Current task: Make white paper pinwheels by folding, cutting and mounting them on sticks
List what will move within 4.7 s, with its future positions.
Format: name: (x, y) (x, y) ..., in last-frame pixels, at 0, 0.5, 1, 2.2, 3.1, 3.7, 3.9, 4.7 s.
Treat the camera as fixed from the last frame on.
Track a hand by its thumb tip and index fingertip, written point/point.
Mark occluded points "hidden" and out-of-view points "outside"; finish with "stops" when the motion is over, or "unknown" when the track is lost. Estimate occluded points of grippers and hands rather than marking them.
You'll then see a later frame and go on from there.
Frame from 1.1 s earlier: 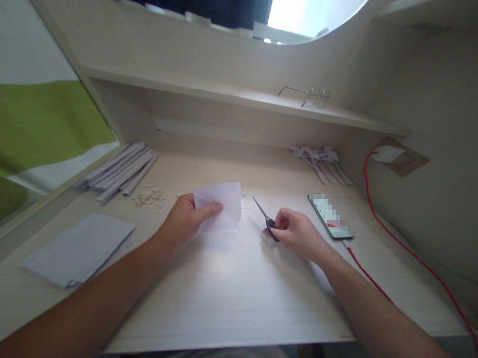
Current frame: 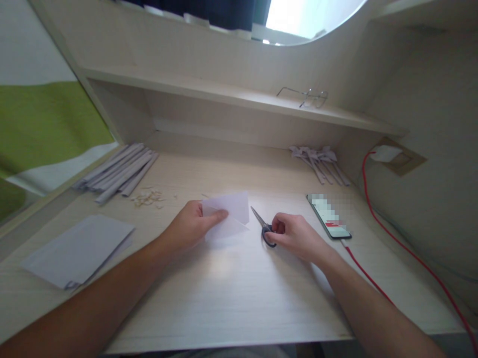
creased white paper square: (226, 216) (232, 238) (235, 236) (234, 228) (238, 227) stops
black-handled scissors: (264, 227) (269, 243) stops
left hand: (231, 216)/(228, 224) (235, 236)/(235, 241) (237, 225)/(235, 228) (241, 230)/(239, 223) (242, 233)/(241, 228) (244, 233)/(243, 231) (243, 232)/(243, 231) (243, 230)/(243, 225)
right hand: (269, 234)/(274, 235) (265, 225)/(268, 226) (254, 239)/(263, 248) (260, 246)/(253, 248) (257, 245)/(256, 248) (257, 248)/(254, 252) stops

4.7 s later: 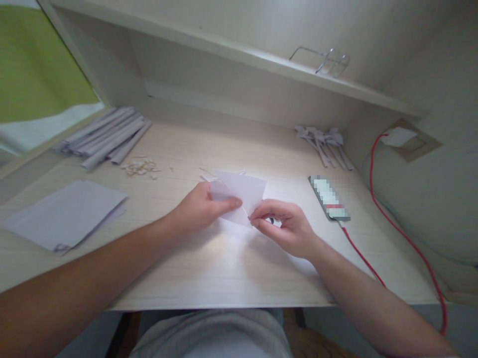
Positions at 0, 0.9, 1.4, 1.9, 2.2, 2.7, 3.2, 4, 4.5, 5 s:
creased white paper square: (239, 200) (239, 201) (239, 202) (239, 202) (239, 202) (239, 202) (238, 201) (227, 187) (224, 182) (222, 178)
black-handled scissors: (271, 217) (271, 217) (271, 217) (271, 217) (271, 217) (271, 217) (271, 217) (264, 204) (252, 201) (266, 196)
left hand: (242, 203)/(242, 199) (243, 203)/(243, 199) (243, 204)/(244, 200) (243, 204)/(243, 202) (243, 204)/(242, 202) (244, 203)/(242, 204) (242, 202)/(237, 206) (237, 188)/(231, 193) (236, 183)/(229, 189) (230, 179)/(224, 183)
right hand: (256, 220)/(251, 223) (256, 220)/(252, 221) (255, 219)/(252, 220) (259, 219)/(252, 220) (259, 220)/(252, 220) (257, 217)/(254, 218) (254, 216)/(256, 212) (271, 215)/(277, 215) (265, 204)/(276, 214) (263, 206)/(275, 214)

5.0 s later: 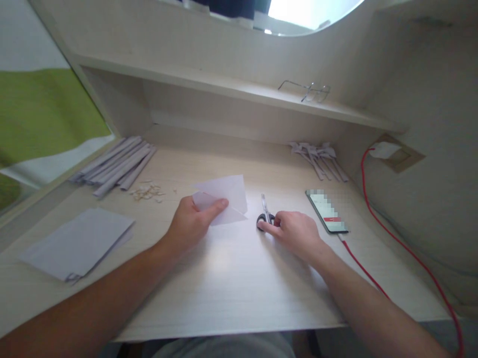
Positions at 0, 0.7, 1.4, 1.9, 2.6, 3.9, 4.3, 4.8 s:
creased white paper square: (223, 201) (221, 199) (214, 193) (217, 195) stops
black-handled scissors: (266, 214) (276, 209) (259, 229) (258, 229) (259, 230) (267, 218) (267, 217) (262, 223)
left hand: (231, 202)/(226, 205) (229, 199)/(225, 200) (221, 192)/(221, 189) (223, 195)/(221, 195) (224, 195)/(221, 195) (224, 195)/(222, 192) (225, 197)/(223, 194) (224, 199)/(223, 198)
right hand: (263, 223)/(276, 230) (274, 219)/(280, 223) (253, 246)/(269, 243) (252, 248)/(271, 244) (253, 246)/(271, 243) (258, 229)/(273, 231) (261, 227)/(275, 230) (266, 230)/(276, 230)

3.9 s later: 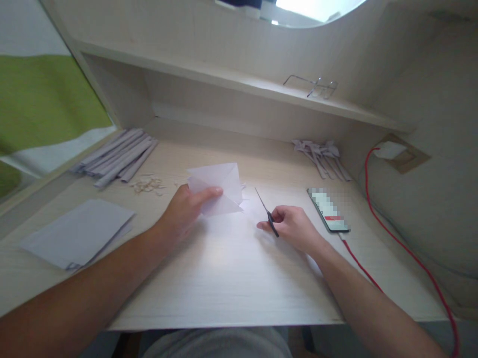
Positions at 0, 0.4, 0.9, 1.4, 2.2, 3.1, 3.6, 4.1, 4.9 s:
creased white paper square: (217, 189) (219, 191) (219, 192) (223, 197) (237, 214) (242, 229) (240, 220) (237, 213) (237, 216)
black-handled scissors: (268, 214) (268, 214) (263, 219) (260, 219) (267, 232) stops
left hand: (225, 189)/(224, 187) (226, 192)/(224, 189) (226, 193)/(224, 193) (230, 199)/(228, 200) (241, 217)/(241, 215) (245, 231)/(245, 230) (242, 214)/(238, 211) (245, 214)/(241, 211) (241, 219)/(239, 216)
right hand: (258, 225)/(273, 228) (261, 223)/(275, 227) (266, 227)/(276, 227) (262, 225)/(267, 225) (256, 233)/(255, 229) (264, 220)/(265, 203) (259, 227)/(261, 226) (255, 235)/(258, 228) (257, 236)/(252, 238)

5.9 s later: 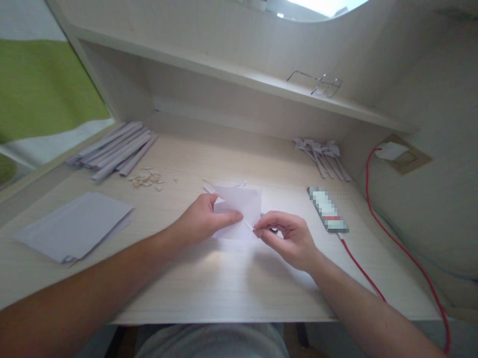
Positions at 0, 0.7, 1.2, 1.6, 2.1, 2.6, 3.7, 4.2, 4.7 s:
creased white paper square: (239, 214) (240, 211) (239, 208) (232, 200) (229, 196) (221, 188) (214, 183) stops
black-handled scissors: (270, 227) (270, 227) (270, 227) (263, 218) (269, 217) (267, 205) (258, 221) stops
left hand: (244, 216)/(241, 214) (244, 212)/(242, 211) (247, 210)/(242, 211) (239, 199)/(233, 202) (237, 196)/(226, 204) (228, 188)/(224, 184) (221, 182)/(218, 181) (221, 183)/(217, 182) (221, 182)/(218, 185)
right hand: (259, 231)/(255, 231) (259, 227)/(261, 223) (262, 221)/(262, 214) (267, 224)/(271, 227) (275, 227)/(277, 229) (262, 217)/(266, 213) (254, 240)/(263, 233) stops

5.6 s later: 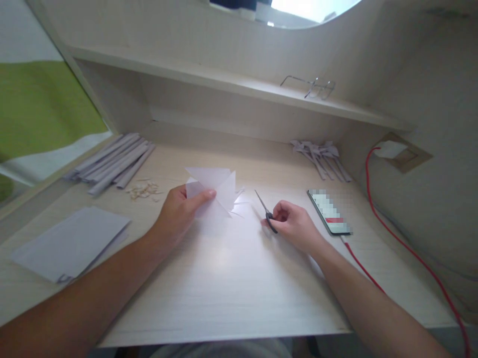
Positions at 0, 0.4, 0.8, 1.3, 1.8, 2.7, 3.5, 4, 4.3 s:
creased white paper square: (213, 192) (224, 204) (236, 216) (236, 214) (178, 162) (144, 157) (231, 219) (220, 207) (224, 211)
left hand: (218, 193)/(216, 193) (229, 205)/(224, 210) (238, 217)/(235, 221) (237, 215)/(235, 216) (181, 165)/(180, 166) (144, 158)/(145, 155) (233, 216)/(228, 227) (220, 205)/(218, 215) (224, 210)/(220, 220)
right hand: (263, 223)/(275, 223) (269, 214)/(268, 207) (251, 242)/(248, 232) (256, 240)/(253, 244) (227, 201)/(224, 201) (172, 182)/(178, 182) (255, 205)/(254, 205) (255, 208)/(249, 211) (262, 219)/(249, 217)

